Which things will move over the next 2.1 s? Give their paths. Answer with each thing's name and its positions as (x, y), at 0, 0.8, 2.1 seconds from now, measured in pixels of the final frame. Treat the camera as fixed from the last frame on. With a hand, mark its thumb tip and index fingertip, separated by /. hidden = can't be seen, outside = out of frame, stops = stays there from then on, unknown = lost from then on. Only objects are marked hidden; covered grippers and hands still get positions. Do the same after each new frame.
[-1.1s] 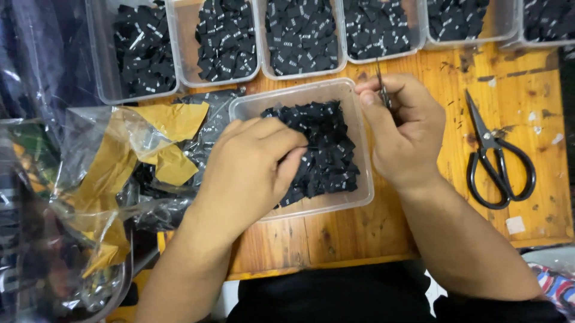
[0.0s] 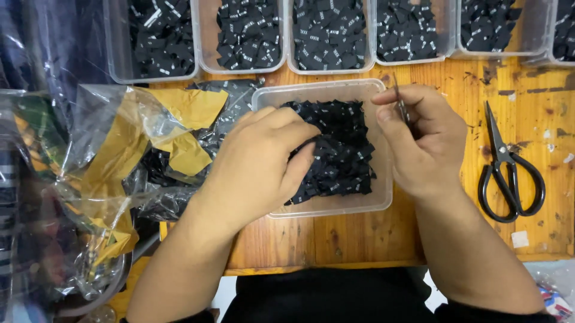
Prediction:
small metal thread snips: (402, 108) (383, 150) (390, 155)
bunch of black size labels: hidden (328, 150) (343, 145)
left hand: (310, 146)/(317, 139) (325, 157)/(342, 146) (330, 157)/(332, 144)
right hand: (383, 110)/(385, 100) (341, 164)/(349, 143) (354, 147)/(353, 133)

